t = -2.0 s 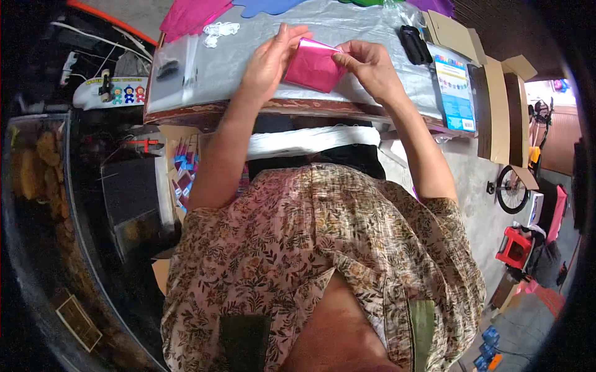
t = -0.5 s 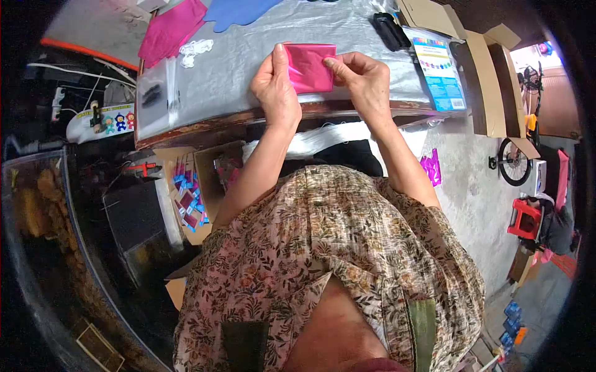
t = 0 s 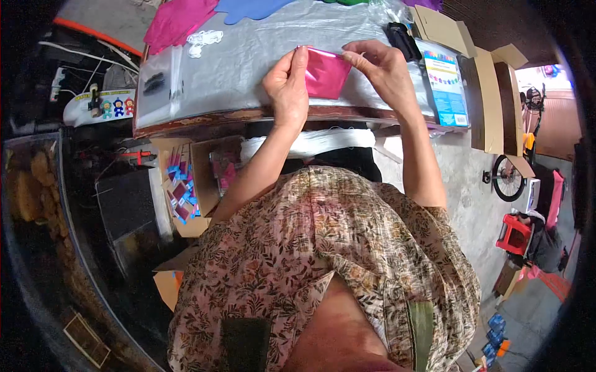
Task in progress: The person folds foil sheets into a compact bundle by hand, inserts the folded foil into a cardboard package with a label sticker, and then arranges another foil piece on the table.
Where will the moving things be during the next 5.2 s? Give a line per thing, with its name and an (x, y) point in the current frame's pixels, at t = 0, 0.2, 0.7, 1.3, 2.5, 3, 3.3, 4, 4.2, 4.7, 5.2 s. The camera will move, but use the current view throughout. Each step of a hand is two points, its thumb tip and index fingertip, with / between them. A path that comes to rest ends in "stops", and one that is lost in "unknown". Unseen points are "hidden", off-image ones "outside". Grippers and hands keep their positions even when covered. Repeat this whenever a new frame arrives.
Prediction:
folded pink foil balloon: (325, 73) (327, 77) (332, 77) (330, 48) (470, 114) (473, 112) (463, 105) (307, 52) (304, 48) stops
cardboard backing card with blue flap: (443, 31) (443, 31) (443, 31) (443, 31) (452, 30) (450, 27) (453, 11) (292, 51) (293, 48) stops
left hand: (300, 52)/(308, 51) (302, 51)/(311, 50) (323, 51)/(324, 47) (336, 75)/(338, 73) (440, 30)/(427, 8) (434, 15)/outside outside (268, 41)/(262, 35) (296, 51)/(287, 29) (300, 62)/(274, 28) (300, 61)/(298, 24)
right hand: (348, 53)/(349, 52) (344, 64)/(344, 65) (342, 70)/(340, 68) (353, 50)/(348, 47) (482, 120)/(476, 113) (482, 122)/(478, 116) (473, 115)/(470, 110) (319, 48)/(321, 49) (317, 47)/(321, 47) (313, 37)/(318, 36) (314, 45)/(320, 44)

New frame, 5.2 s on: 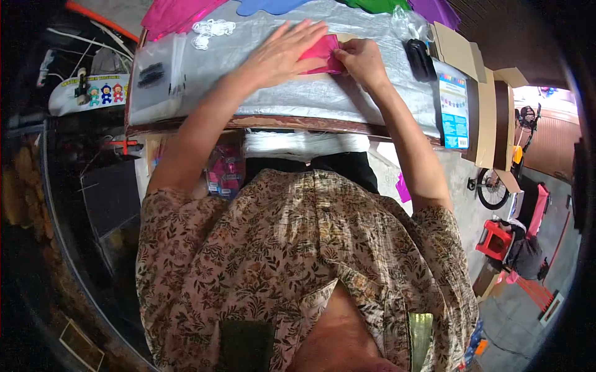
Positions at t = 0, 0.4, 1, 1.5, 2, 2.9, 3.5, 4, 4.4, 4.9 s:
folded pink foil balloon: (322, 54) (327, 57) (325, 60) (327, 59) (331, 59) (317, 55) (315, 56) (346, 65) (355, 71) (363, 68)
cardboard backing card with blue flap: (317, 52) (314, 54) (316, 56) (328, 55) (324, 53) (303, 52) (300, 58) (333, 67) (345, 74) (355, 75)
small white string bundle: hidden hidden hidden hidden hidden hidden hidden (211, 48) (225, 52) (338, 55)
left hand: (321, 69)/(324, 28) (327, 70)/(328, 34) (329, 72)/(327, 36) (328, 74)/(335, 46) (336, 72)/(340, 47) (313, 73)/(312, 34) (316, 70)/(309, 32) (207, 62)/(206, 51) (223, 56)/(221, 44) (339, 65)/(329, 44)
right hand: (335, 52)/(339, 51) (334, 49)/(338, 45) (335, 79)/(332, 38) (360, 67)/(359, 39) (360, 64)/(354, 44) (340, 65)/(336, 39) (336, 49)/(338, 50) (370, 66)/(372, 69) (377, 72)/(379, 74) (383, 73)/(388, 75)

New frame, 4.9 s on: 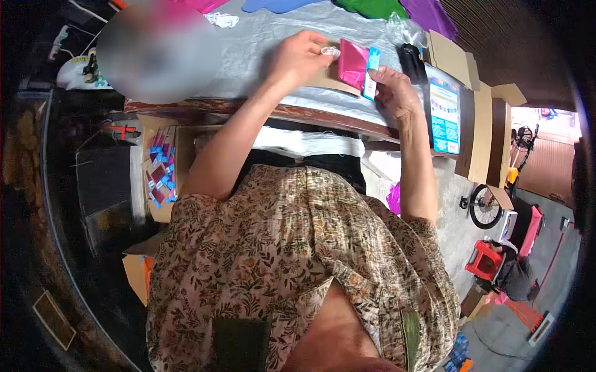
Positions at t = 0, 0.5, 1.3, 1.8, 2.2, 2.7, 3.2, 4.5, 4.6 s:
folded pink foil balloon: (353, 64) (347, 71) (360, 71) (356, 76) (356, 76) (353, 74) (351, 77) stops
small white string bundle: (330, 51) hidden hidden hidden hidden (337, 63) (334, 62) hidden hidden
left hand: (330, 60)/(322, 41) (331, 67)/(330, 41) (341, 62)/(338, 51) (340, 78)/(338, 66) (328, 73)/(333, 60) (347, 75)/(319, 3) (339, 78)/(336, 45) (329, 77)/(330, 68) (327, 75)/(330, 65)
right hand: (372, 70)/(376, 72) (366, 74)/(369, 76) (379, 80)/(379, 75) (376, 83)/(376, 78) (378, 84)/(379, 80) (372, 83)/(370, 81) stops

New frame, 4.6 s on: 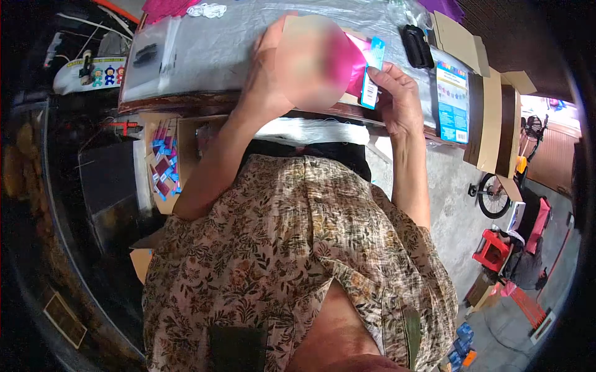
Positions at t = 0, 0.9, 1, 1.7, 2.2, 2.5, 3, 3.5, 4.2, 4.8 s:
folded pink foil balloon: (351, 64) (354, 57) (355, 56) (352, 52) stops
cardboard backing card with blue flap: (340, 61) (353, 59) (355, 58) (340, 53) (342, 50) stops
left hand: (318, 61)/(321, 50) (336, 67)/(337, 69) (342, 59)/(343, 60) (333, 44)/(325, 27) (340, 40)/(336, 31) (343, 40)/(339, 29) (344, 41)/(333, 30) (340, 37)/(329, 20) (328, 29)/(331, 24) (335, 42)/(332, 42)
right hand: (372, 71)/(369, 66) (372, 60)/(373, 59) (373, 57)/(374, 56) stops

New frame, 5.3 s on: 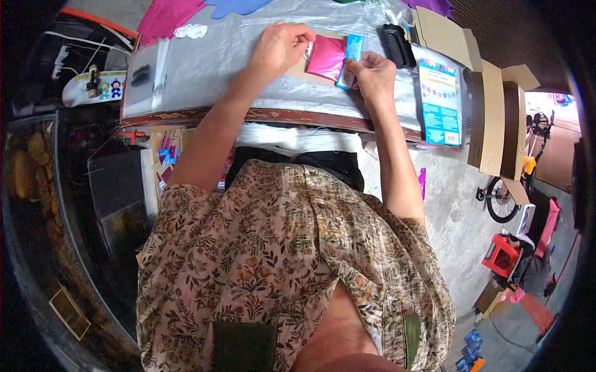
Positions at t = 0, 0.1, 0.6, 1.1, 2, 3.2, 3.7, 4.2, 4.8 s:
folded pink foil balloon: (327, 58) (326, 58) (327, 57) (327, 58) (328, 60) (297, 59) (285, 66) (320, 49) (327, 52)
cardboard backing card with blue flap: (317, 58) (317, 58) (318, 58) (318, 58) (318, 59) (280, 53) (269, 63) (305, 44) (313, 44)
left hand: (307, 42)/(310, 34) (304, 46)/(310, 36) (314, 50)/(312, 46) (310, 51)/(303, 40) (309, 40)/(315, 15) (267, 66)/(269, 49) (258, 80)/(259, 71) (216, 87)/(222, 82) (151, 72)/(145, 68)
right hand: (346, 59)/(350, 61) (347, 59)/(350, 60) (348, 62)/(350, 63) (346, 60)/(349, 61) (349, 61)/(352, 62) (324, 71)/(324, 66) (314, 75)/(312, 68) (337, 60)/(338, 55) (342, 65)/(342, 57)

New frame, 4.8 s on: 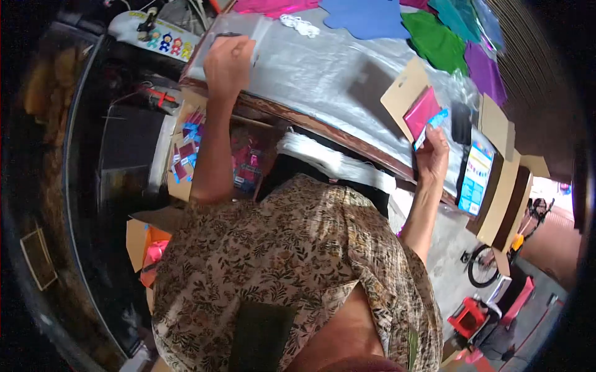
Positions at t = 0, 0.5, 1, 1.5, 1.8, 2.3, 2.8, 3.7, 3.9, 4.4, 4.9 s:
folded pink foil balloon: (421, 113) (423, 113) (420, 110) (420, 109) (421, 110) (442, 125) (440, 142) (424, 138) (423, 137) (421, 136) (420, 127)
cardboard backing card with blue flap: (413, 100) (414, 101) (411, 98) (411, 97) (411, 98) (433, 114) (432, 134) (416, 135) (415, 134) (413, 134) (413, 125)
clear plastic bag: (233, 46) (234, 42) (233, 39) (211, 36) (191, 7) (388, 76) (380, 96) (370, 102) (370, 101) (368, 101) (366, 97)
left hand: (257, 45)/(247, 37) (253, 43)/(243, 41) (236, 39)/(236, 41) (203, 31)/(204, 29) (174, 9)/(173, 4) (386, 74)/(376, 61) (378, 104)/(375, 88) (381, 111)/(372, 97) (382, 110)/(372, 97) (381, 104)/(373, 97) (378, 105)/(373, 100)
right hand: (429, 129)/(429, 121) (431, 132)/(430, 122) (431, 128)/(431, 121) (430, 127)/(428, 119) (432, 130)/(429, 121) (450, 144)/(450, 140) (450, 157)/(451, 155) (440, 147)/(443, 150) (439, 146)/(440, 147) (438, 145)/(439, 148) (438, 133)/(443, 142)

